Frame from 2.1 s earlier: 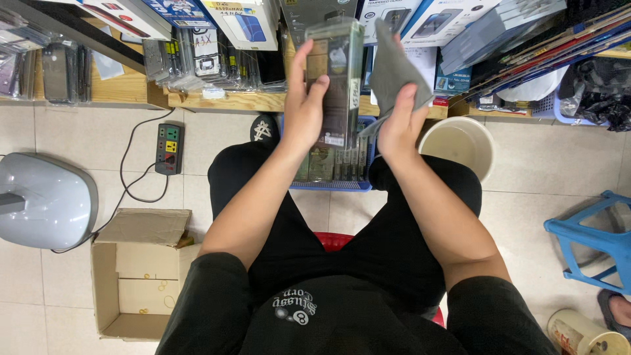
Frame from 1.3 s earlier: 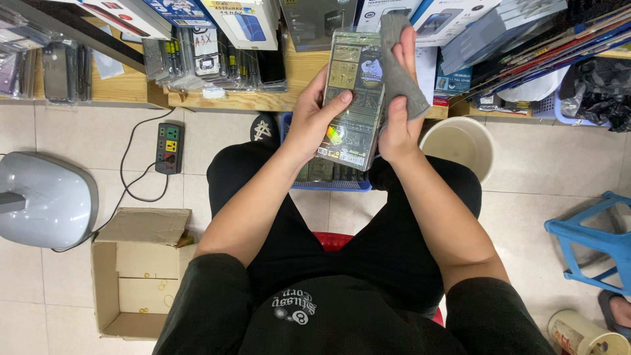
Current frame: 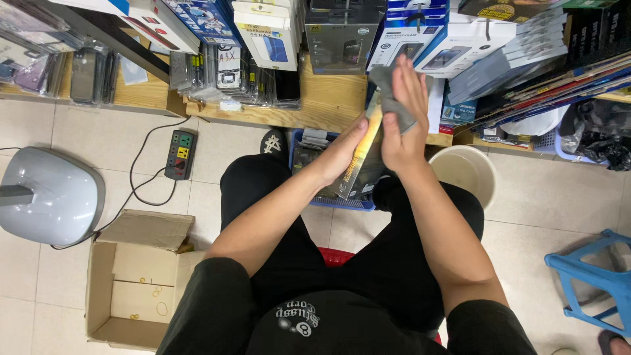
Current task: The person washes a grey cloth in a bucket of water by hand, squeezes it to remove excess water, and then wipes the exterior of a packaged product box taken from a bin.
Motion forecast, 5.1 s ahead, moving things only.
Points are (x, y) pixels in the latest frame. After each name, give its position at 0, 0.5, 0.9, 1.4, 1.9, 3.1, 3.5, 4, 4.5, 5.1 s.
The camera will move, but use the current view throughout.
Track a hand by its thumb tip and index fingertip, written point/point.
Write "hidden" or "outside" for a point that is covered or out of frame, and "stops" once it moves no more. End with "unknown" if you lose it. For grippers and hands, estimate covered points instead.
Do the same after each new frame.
grey cloth: (390, 97) (399, 107) (389, 120) (353, 122) (419, 104) (411, 110) (409, 126) (400, 120) (383, 115) (417, 105)
green holographic product box: (365, 148) (355, 119) (343, 121) (353, 94) (383, 124) (380, 136) (361, 102) (366, 124) (349, 111) (365, 107)
left hand: (368, 126)/(386, 115) (341, 100)/(354, 65) (315, 85)/(328, 62) (334, 83)/(350, 74) (378, 143)/(389, 108) (381, 165)/(388, 123) (375, 136)/(361, 93) (381, 156)/(372, 114) (370, 134)/(352, 90) (375, 145)/(362, 92)
right hand: (395, 120)/(399, 75) (421, 121)/(424, 111) (396, 144)/(397, 112) (338, 171)/(334, 125) (443, 106)/(432, 89) (423, 125)/(400, 93) (417, 143)/(398, 105) (407, 126)/(385, 94) (391, 138)/(373, 105) (440, 113)/(422, 88)

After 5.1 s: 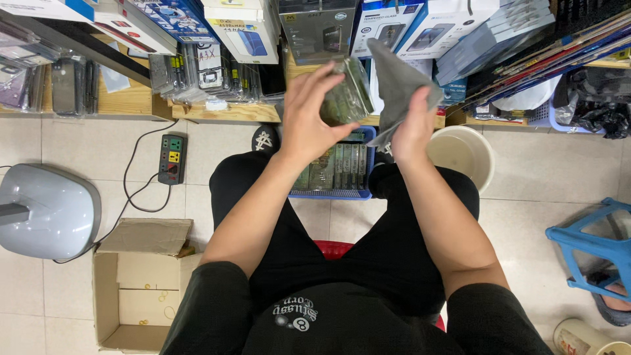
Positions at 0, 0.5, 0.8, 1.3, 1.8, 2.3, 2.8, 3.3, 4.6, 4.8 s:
grey cloth: (397, 89) (356, 100) (364, 106) (330, 104) (357, 110) (339, 123) (355, 130) (349, 136) (384, 67) (391, 19)
green holographic product box: (345, 95) (324, 88) (303, 87) (286, 78) (279, 75) (279, 82) (294, 88) (292, 81) (333, 144) (335, 142)
left hand: (360, 133)/(340, 80) (350, 114)/(321, 66) (285, 64)/(262, 41) (255, 69)/(292, 70) (225, 73)/(262, 58) (224, 78)/(222, 82) (243, 78)/(246, 66) (270, 112)/(226, 68) (342, 107)/(349, 86) (344, 112)/(352, 91)
right hand: (420, 95)/(402, 70) (369, 123)/(346, 89) (404, 101)/(392, 91) (315, 150)/(315, 111) (379, 108)/(375, 101) (349, 123)/(353, 85) (372, 101)/(370, 94) (375, 118)/(358, 109) (423, 41)/(408, 40) (422, 2)/(417, 1)

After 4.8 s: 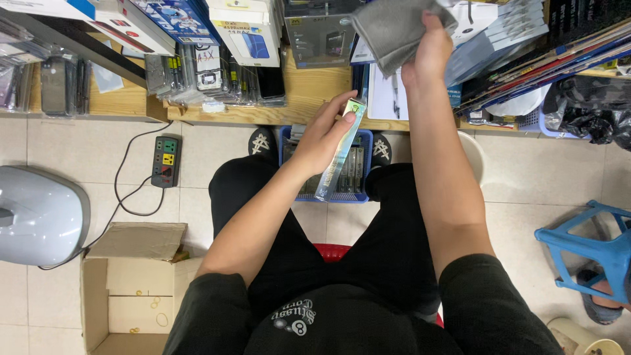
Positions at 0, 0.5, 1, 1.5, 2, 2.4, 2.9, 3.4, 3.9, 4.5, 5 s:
green holographic product box: (340, 148) (340, 151) (333, 90) (335, 103) (341, 110) (350, 107) (343, 93) (339, 91) (337, 90) (338, 90) (345, 99)
left hand: (351, 119)/(357, 98) (350, 121)/(354, 98) (354, 118)/(314, 61) (348, 131)/(341, 76) (356, 141)/(355, 86) (363, 138)/(354, 83) (349, 122)/(330, 65) (346, 109)/(330, 71) (356, 116)/(314, 86) (349, 110)/(328, 82) (348, 133)/(326, 103)
right hand: (425, 14)/(419, 13) (416, 8)/(414, 11) (407, 59)/(413, 54) (362, 110)/(356, 93) (368, 118)/(368, 92) (399, 100)/(379, 77) (385, 112)/(362, 119) (376, 105)/(374, 92) (360, 121)/(362, 96) (352, 120)/(356, 99) (349, 137)/(354, 116)

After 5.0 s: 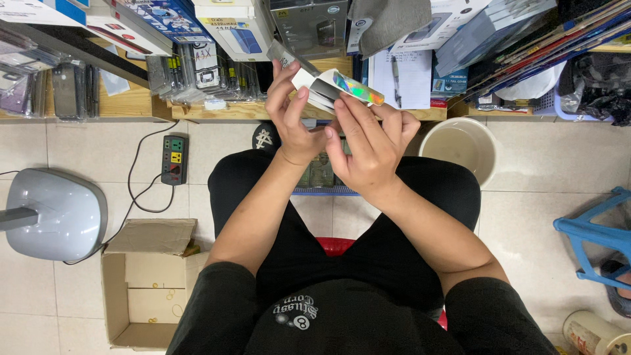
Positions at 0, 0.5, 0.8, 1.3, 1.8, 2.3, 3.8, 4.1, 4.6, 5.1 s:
green holographic product box: (328, 89) (297, 70) (301, 50) (292, 39) (307, 76) (308, 84) (297, 84) stops
stack of white screen protector sleeves: hidden hidden hidden (357, 63) (388, 45) (420, 54) (378, 74) (355, 58) (336, 50) (332, 97)
left hand: (333, 124)/(306, 94) (342, 80)/(374, 56) (352, 83)/(394, 49) (331, 67)/(390, 37) (315, 106)/(304, 67) (324, 87)/(299, 78) (353, 64)/(367, 71) (343, 71)/(339, 58) (332, 61)/(321, 45) (315, 67)/(297, 48)
right hand: (333, 129)/(337, 106) (377, 67)/(355, 80) (377, 71)/(364, 79) (361, 70)/(362, 64) (419, 51)/(431, 34) (448, 51)/(459, 44) (387, 67)/(398, 40) (363, 68)/(364, 52) (375, 68)/(338, 65) (341, 105)/(347, 111)

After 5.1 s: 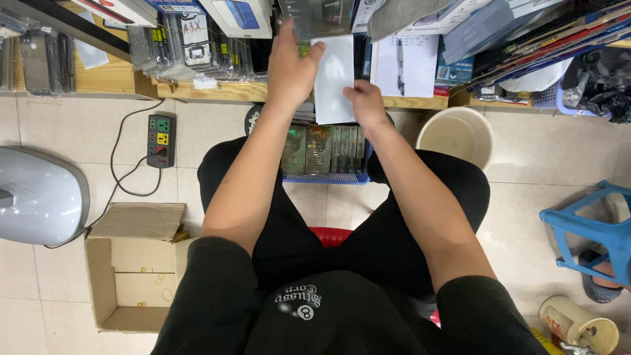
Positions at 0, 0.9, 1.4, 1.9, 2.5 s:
stack of white screen protector sleeves: (334, 79) (329, 64) stops
left hand: (321, 46)/(301, 23) (372, 198)/(378, 172) (375, 194)/(381, 171) (379, 205)/(378, 188) (415, 203)/(399, 188)
right hand: (344, 88)/(351, 95) (337, 75)/(349, 76) (334, 89)/(351, 78) (327, 89)/(352, 79) (334, 102)/(341, 95)

